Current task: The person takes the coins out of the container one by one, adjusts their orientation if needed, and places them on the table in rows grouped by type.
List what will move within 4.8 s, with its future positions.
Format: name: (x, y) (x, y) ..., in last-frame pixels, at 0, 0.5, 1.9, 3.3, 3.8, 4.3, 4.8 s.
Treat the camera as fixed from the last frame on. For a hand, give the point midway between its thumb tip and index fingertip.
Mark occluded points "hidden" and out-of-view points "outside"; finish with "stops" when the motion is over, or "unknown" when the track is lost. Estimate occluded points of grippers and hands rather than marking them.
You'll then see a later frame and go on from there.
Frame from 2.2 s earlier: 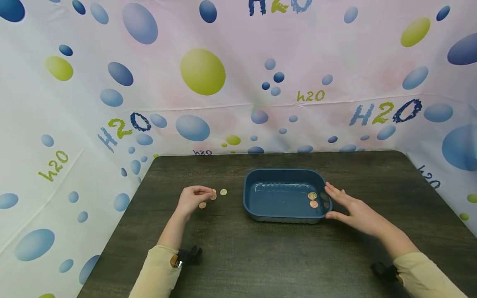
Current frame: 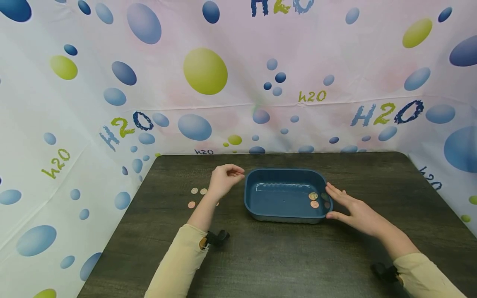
gold coin: (313, 195) (313, 195) (314, 196) (313, 194) (305, 182) (280, 166) (242, 162)
left hand: (243, 175) (285, 175) (318, 194) (317, 191) (305, 180) (280, 163) (243, 160)

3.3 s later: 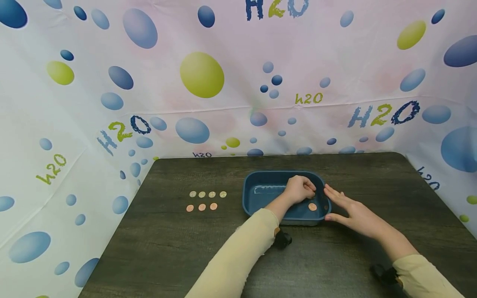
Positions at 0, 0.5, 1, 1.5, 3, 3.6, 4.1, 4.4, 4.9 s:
gold coin: (311, 195) (302, 183) (277, 168) (239, 164) (232, 194) stops
left hand: (315, 193) (303, 181) (277, 165) (240, 162) (231, 192) (230, 190) (232, 166) (252, 160) (294, 174)

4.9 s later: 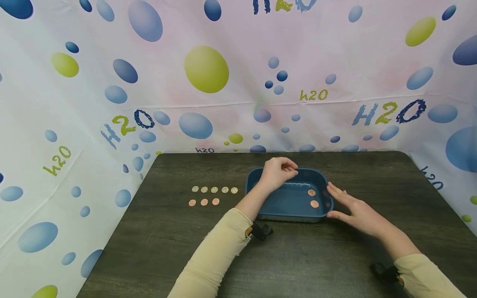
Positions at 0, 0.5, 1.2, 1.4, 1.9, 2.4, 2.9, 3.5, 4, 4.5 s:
copper coin: (312, 193) (312, 193) (312, 193) (313, 194) (312, 195) (312, 195) (304, 180) (256, 170) (225, 187) (224, 199)
left hand: (297, 171) (322, 185) (314, 192) (314, 193) (313, 195) (315, 194) (306, 178) (257, 167) (225, 184) (224, 197)

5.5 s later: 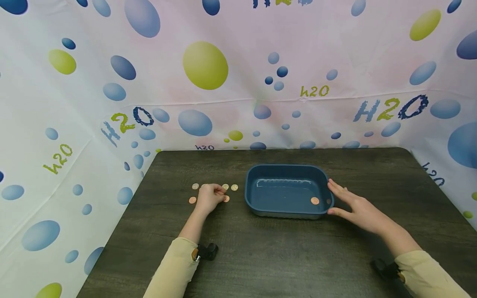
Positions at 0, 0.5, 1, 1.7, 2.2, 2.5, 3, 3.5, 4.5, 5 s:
copper coin: (315, 200) (315, 200) (315, 200) (315, 200) (316, 201) (316, 201) (315, 201) (313, 196) (242, 171) (235, 195)
left hand: (225, 194) (229, 175) (279, 171) (320, 188) (319, 200) (318, 203) (317, 201) (317, 195) (241, 168) (234, 191)

